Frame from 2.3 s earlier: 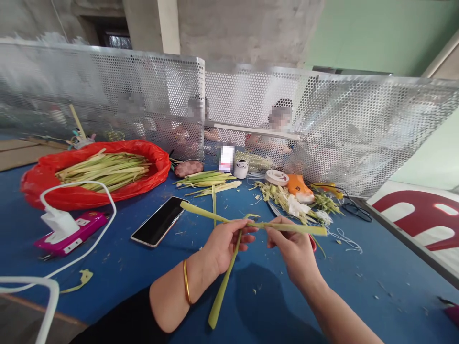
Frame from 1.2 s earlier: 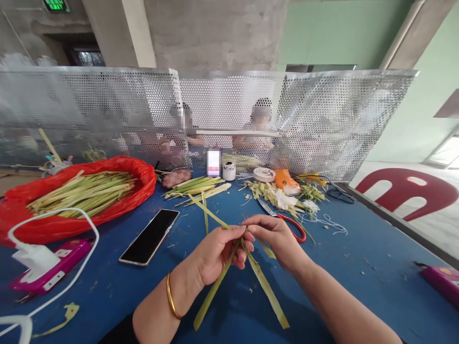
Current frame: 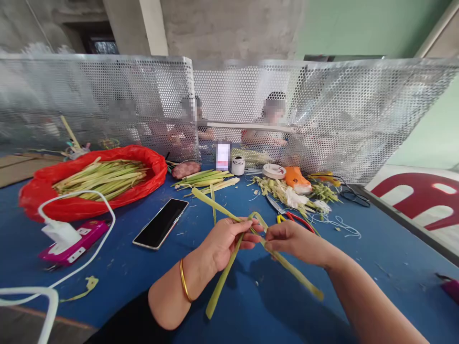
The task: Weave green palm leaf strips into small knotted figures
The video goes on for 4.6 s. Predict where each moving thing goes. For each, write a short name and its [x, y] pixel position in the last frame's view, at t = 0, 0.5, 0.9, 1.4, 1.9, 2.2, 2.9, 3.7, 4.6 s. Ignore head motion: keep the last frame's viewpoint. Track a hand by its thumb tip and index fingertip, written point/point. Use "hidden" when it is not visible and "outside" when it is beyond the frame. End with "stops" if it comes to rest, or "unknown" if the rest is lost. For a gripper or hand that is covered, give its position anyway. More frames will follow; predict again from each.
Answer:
knotted green palm leaf figure: [250, 227] [266, 259] [250, 240] [236, 224] [244, 231] [250, 229] [240, 220] [255, 238] [257, 228]
left hand: [253, 222]/[259, 222] [280, 260]/[282, 266] [264, 241]/[262, 243] [243, 216]/[245, 215] [252, 223]/[256, 223] [253, 225]/[259, 224] [240, 213]/[245, 211] [266, 235]/[263, 240] [259, 225]/[256, 221]
right hand: [265, 248]/[271, 258] [254, 232]/[254, 228] [255, 245]/[251, 249] [241, 270]/[238, 260] [244, 255]/[240, 260] [264, 218]/[265, 220] [260, 240]/[249, 228] [260, 222]/[268, 235] [265, 215]/[265, 225]

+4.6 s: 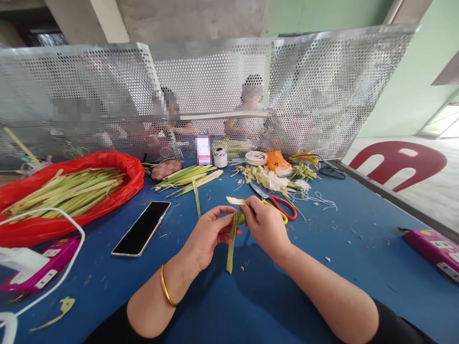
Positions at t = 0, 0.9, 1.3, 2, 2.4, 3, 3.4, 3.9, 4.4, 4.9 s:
knotted green palm leaf figure: [237, 218] [223, 210] [228, 213] [230, 212] [229, 213] [233, 216] stops
left hand: [238, 215]/[236, 212] [226, 203]/[224, 202] [234, 208]/[231, 207] [234, 214]/[230, 207] [234, 214]/[229, 209] [239, 217]/[233, 213] stops
right hand: [244, 205]/[245, 213] [237, 226]/[230, 213] [234, 215]/[235, 218] [240, 204]/[242, 221] [248, 196]/[247, 203] [255, 194]/[254, 192] [258, 190]/[250, 187] [251, 195]/[245, 199] [247, 199]/[238, 193] [239, 207]/[244, 207]

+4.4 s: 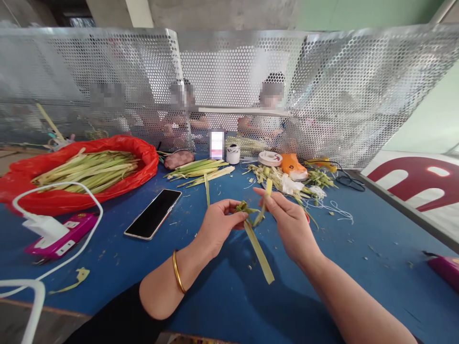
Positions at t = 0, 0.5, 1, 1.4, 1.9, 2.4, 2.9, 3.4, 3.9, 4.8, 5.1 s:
knotted green palm leaf figure: [247, 211] [246, 212] [238, 205] [237, 201] [239, 205] [238, 205] [237, 205] [241, 210] [245, 216] [246, 220] [247, 222]
left hand: [252, 213]/[248, 208] [251, 214]/[249, 208] [244, 204]/[239, 199] [241, 202]/[236, 197] [243, 206]/[241, 202] [240, 206]/[238, 201] [242, 206]/[238, 201] [247, 211]/[245, 206] [256, 218]/[252, 220] [254, 224]/[252, 228] [253, 226]/[251, 230]
right hand: [265, 197]/[255, 190] [252, 204]/[256, 205] [249, 226]/[244, 220] [260, 212]/[251, 205] [260, 197]/[264, 210] [260, 201]/[265, 210] [262, 208]/[264, 214] [255, 214]/[262, 219] [254, 221]/[261, 227] [256, 222]/[259, 226] [263, 214]/[266, 219]

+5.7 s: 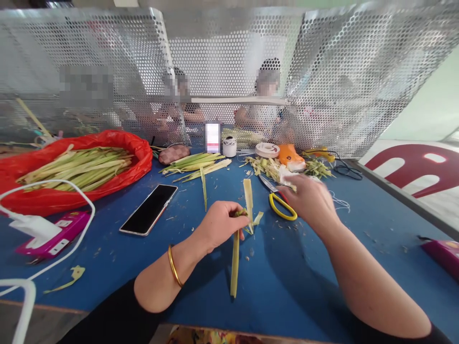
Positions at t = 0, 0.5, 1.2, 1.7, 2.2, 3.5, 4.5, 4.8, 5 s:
left hand: [250, 220]/[247, 224] [249, 215]/[246, 220] [254, 221]/[249, 225] [255, 223]/[252, 228] [254, 225]/[249, 231] [252, 206]/[248, 214] [249, 205]/[250, 215] [247, 203]/[248, 214] [248, 201]/[248, 212]
right hand: [278, 188]/[279, 188] [249, 208]/[255, 215] [249, 218]/[254, 223] [256, 219]/[256, 222] [284, 181]/[287, 186] [250, 215]/[263, 220] [249, 207]/[251, 209] [251, 205]/[252, 209] [251, 203]/[251, 207]

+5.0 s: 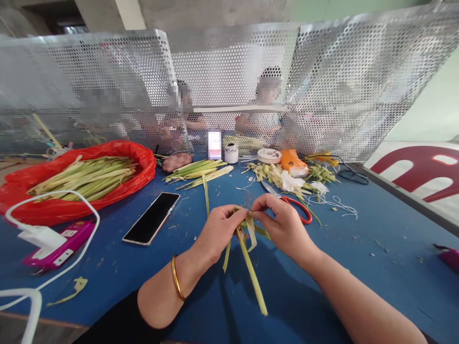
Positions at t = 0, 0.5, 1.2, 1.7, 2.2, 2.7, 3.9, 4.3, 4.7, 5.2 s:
knotted green palm leaf figure: [245, 220] [245, 220] [245, 220] [243, 218] [239, 216] [238, 215] [245, 214] [245, 217] [253, 222] [262, 233]
left hand: [251, 210]/[251, 220] [254, 211]/[254, 220] [253, 212]/[251, 221] [251, 209]/[249, 218] [244, 203]/[245, 211] [246, 202]/[245, 211] [254, 215]/[244, 209] [259, 226]/[253, 220] [264, 230]/[259, 224] [271, 247]/[268, 249]
right hand: [255, 211]/[255, 215] [254, 212]/[255, 217] [256, 213]/[256, 219] [256, 211]/[257, 218] [264, 209]/[267, 214] [250, 221]/[255, 233] [256, 213]/[255, 224] [251, 213]/[250, 210] [246, 201]/[251, 206] [266, 176]/[270, 184]

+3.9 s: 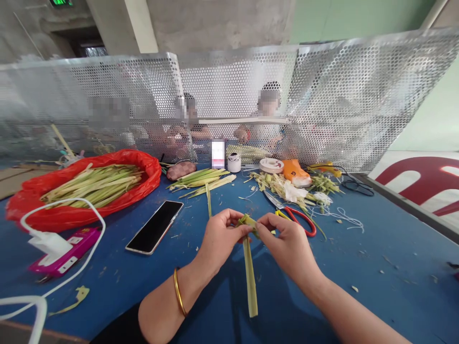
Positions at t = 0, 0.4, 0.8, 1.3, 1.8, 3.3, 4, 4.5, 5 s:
knotted green palm leaf figure: [247, 225] [247, 228] [255, 233] [264, 245] [259, 234] [256, 224] [245, 221] [242, 218] [238, 215]
left hand: [256, 226]/[247, 219] [262, 238]/[255, 231] [266, 242]/[261, 235] [274, 260]/[271, 262] [266, 233]/[268, 240] [260, 225]/[262, 234] [253, 219]/[254, 225] [254, 222]/[252, 221] [248, 214]/[248, 213]
right hand: [258, 224]/[258, 236] [253, 224]/[253, 220] [249, 211]/[253, 217] [269, 187]/[272, 195] [278, 185]/[278, 187] [257, 213]/[258, 212] [257, 213]/[265, 221] [255, 231]/[265, 244] [235, 245]/[242, 255]

